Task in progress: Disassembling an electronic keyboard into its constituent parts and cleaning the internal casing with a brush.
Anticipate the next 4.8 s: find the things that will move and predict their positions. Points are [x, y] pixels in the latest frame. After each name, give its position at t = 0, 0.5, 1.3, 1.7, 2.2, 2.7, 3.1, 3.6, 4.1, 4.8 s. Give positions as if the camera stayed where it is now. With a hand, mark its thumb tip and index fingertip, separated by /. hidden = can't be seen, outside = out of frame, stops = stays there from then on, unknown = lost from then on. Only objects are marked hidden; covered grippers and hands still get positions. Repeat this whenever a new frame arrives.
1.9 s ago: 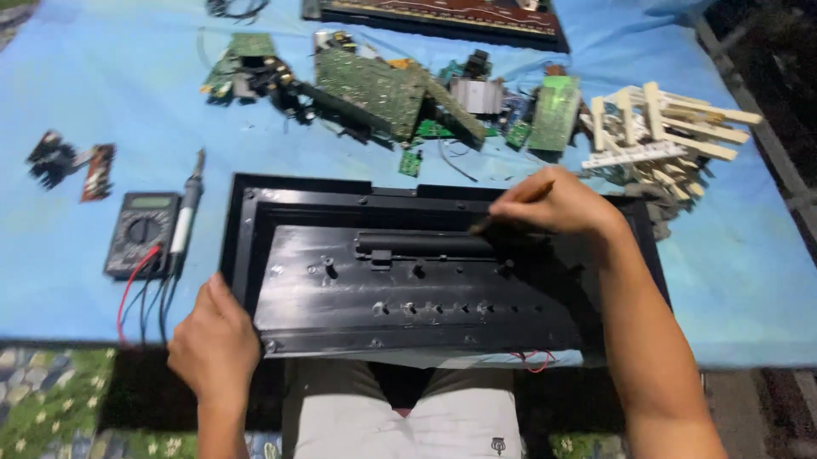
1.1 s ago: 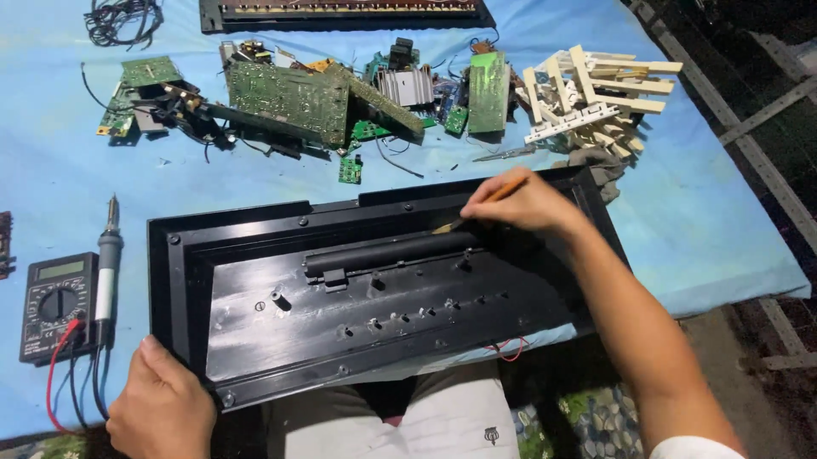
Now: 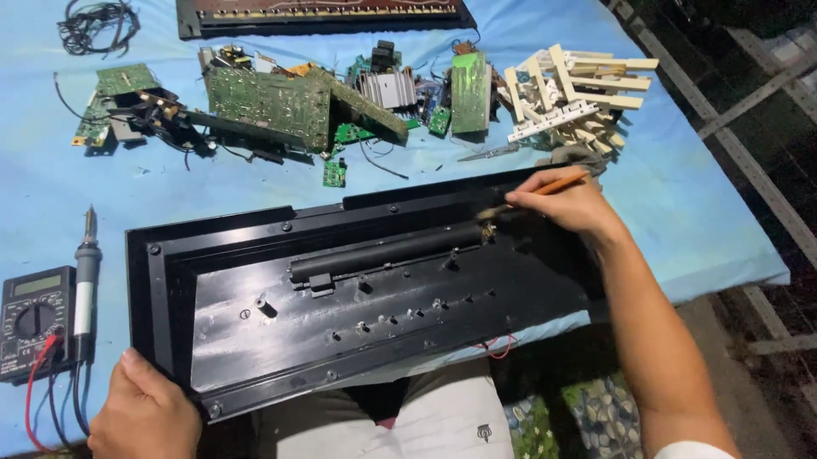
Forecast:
orange-handled paintbrush: [532, 195] [536, 197] [566, 207] [586, 202] [589, 226] [599, 219] [597, 251] [637, 265] [628, 265] [544, 382]
left hand: [125, 353]/[145, 367] [124, 353]/[148, 378] [123, 351]/[152, 379] [125, 356]/[152, 387] [127, 356]/[154, 370] [121, 359]/[156, 387] [128, 356]/[162, 386] [128, 362]/[148, 367] [218, 317]/[169, 296] [431, 338]/[400, 349]
right hand: [507, 197]/[514, 200] [513, 198]/[521, 204] [543, 207]/[552, 213] [557, 197]/[565, 201] [559, 228]/[575, 243] [569, 212]/[580, 223] [567, 255]/[581, 268] [600, 263]/[619, 273] [606, 246]/[628, 246] [507, 370]/[529, 345]

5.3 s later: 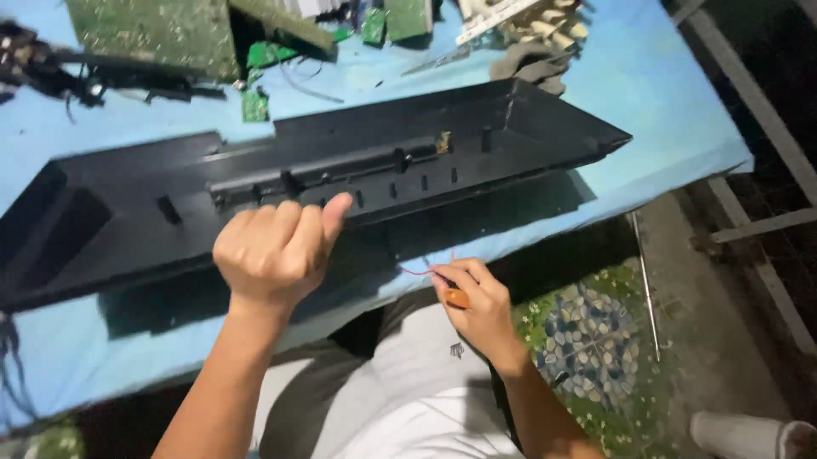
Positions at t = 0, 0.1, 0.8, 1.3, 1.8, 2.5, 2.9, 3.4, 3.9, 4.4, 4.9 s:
black plastic keyboard casing: [325, 185] [317, 189] [310, 233] [323, 261] [328, 264] [327, 264] [329, 261] [332, 258] [326, 257] [336, 247] [330, 237]
orange-handled paintbrush: [456, 298] [457, 303] [364, 106] [200, 90] [396, 14] [471, 33] [512, 18] [453, 35] [473, 10] [554, 99] [524, 123]
thin red wire: [424, 266] [421, 277] [243, 110] [131, 115] [310, 16] [415, 55] [449, 44] [404, 55] [388, 71] stops
left hand: [347, 205]/[305, 244] [341, 209]/[305, 248] [354, 285]/[337, 322] [381, 311]/[365, 344] [384, 311]/[368, 334] [382, 306]/[367, 333] [386, 309]/[372, 330] [386, 306]/[373, 328] [375, 304]/[366, 336] [294, 179]/[249, 158] [329, 156]/[285, 134]
right hand: [432, 278]/[434, 270] [433, 281]/[429, 278] [317, 115]/[318, 113] [190, 102]/[192, 110] [362, 40]/[359, 36] [447, 57]/[445, 52] [484, 40]/[484, 40] [438, 58]/[433, 51] [446, 2]/[439, 29] [551, 64]/[544, 100] [508, 102]/[511, 114]

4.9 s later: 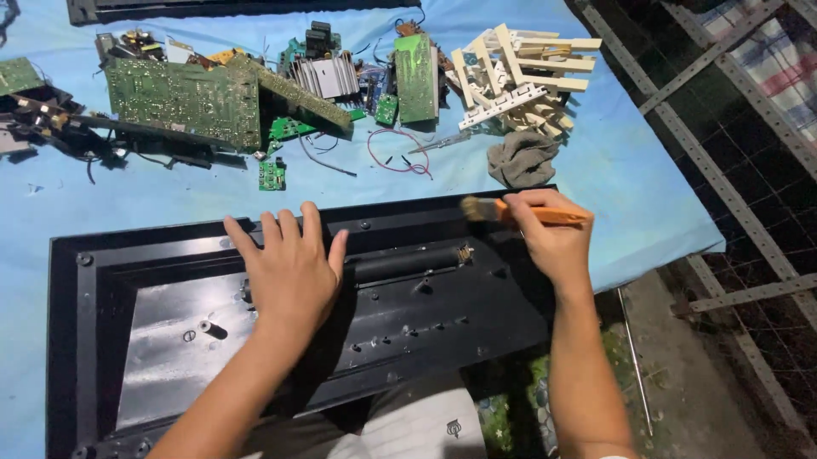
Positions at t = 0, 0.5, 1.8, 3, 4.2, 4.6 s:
orange-handled paintbrush: [526, 213] [534, 208] [521, 214] [616, 220] [582, 225] [594, 221]
left hand: [343, 233]/[302, 211] [325, 216]/[295, 229] [315, 213]/[296, 234] [319, 216]/[299, 236] stops
right hand: [511, 194]/[514, 204] [528, 177]/[520, 203] [502, 200]/[499, 217] [628, 186]/[598, 210] [573, 222]/[570, 217] [579, 208]/[576, 212]

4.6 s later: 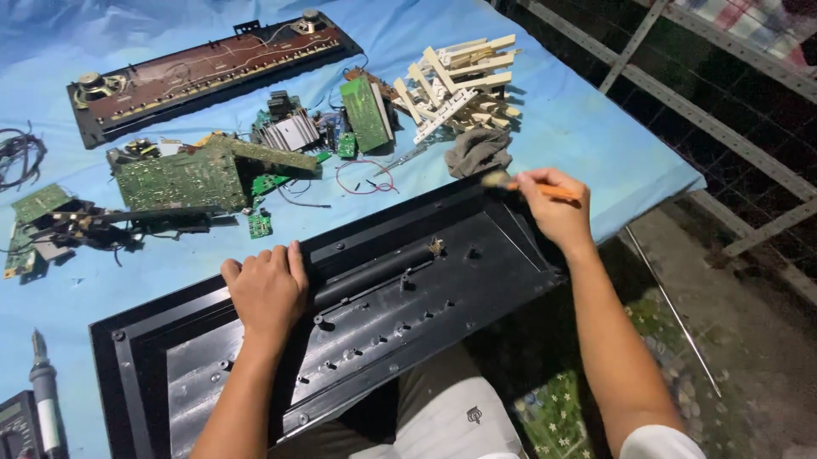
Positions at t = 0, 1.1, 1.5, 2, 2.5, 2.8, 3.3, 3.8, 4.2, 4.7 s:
orange-handled paintbrush: [531, 187] [526, 154] [503, 163] [490, 166] [483, 167] [491, 168] [502, 176] [484, 191] [495, 190] [503, 193]
right hand: [515, 180]/[514, 184] [508, 150]/[515, 162] [494, 151]/[499, 164] [480, 153]/[488, 165] [477, 155]/[481, 169] [478, 160]/[481, 173] [485, 166]/[484, 177] [469, 183]/[467, 195] [483, 182]/[494, 194] [495, 194]/[506, 206]

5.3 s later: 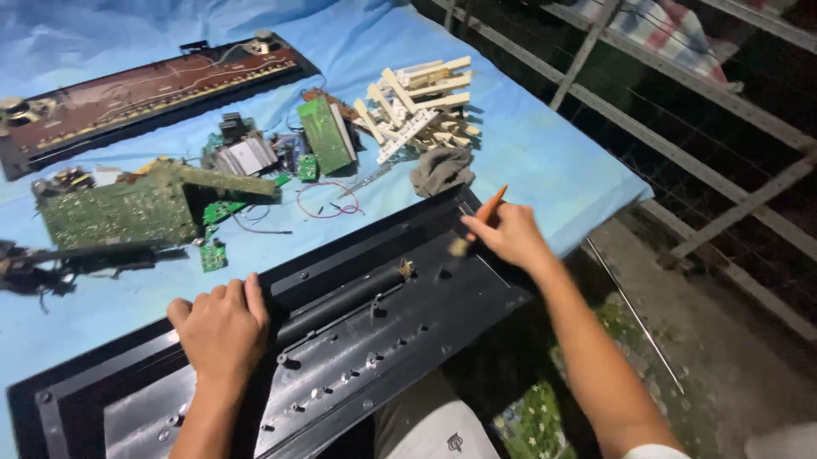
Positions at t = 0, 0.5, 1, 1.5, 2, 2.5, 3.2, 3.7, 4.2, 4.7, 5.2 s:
orange-handled paintbrush: [480, 221] [498, 220] [511, 230] [517, 241] [507, 256] [508, 254] [488, 274] [460, 287] [483, 260] [437, 324] [533, 304]
right hand: [468, 220]/[478, 227] [481, 218]/[492, 214] [499, 219]/[503, 233] [509, 240]/[502, 236] [501, 250]/[497, 267] [496, 247]/[500, 267] [479, 258]/[476, 278] [456, 280]/[459, 294] [470, 266]/[468, 282] [438, 315]/[433, 327] [530, 301]/[521, 309]

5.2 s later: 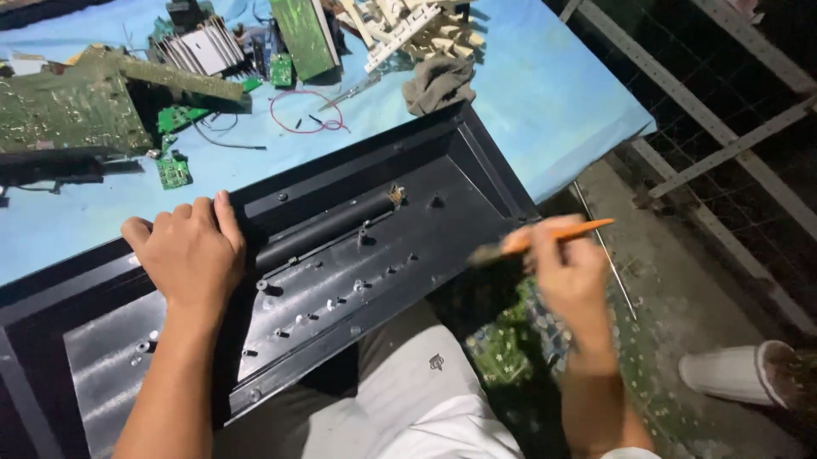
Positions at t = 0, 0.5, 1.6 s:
orange-handled paintbrush: [536, 238] hidden [520, 153]
right hand: [534, 234]/[522, 242] [526, 229]/[519, 235] [510, 138]/[508, 155]

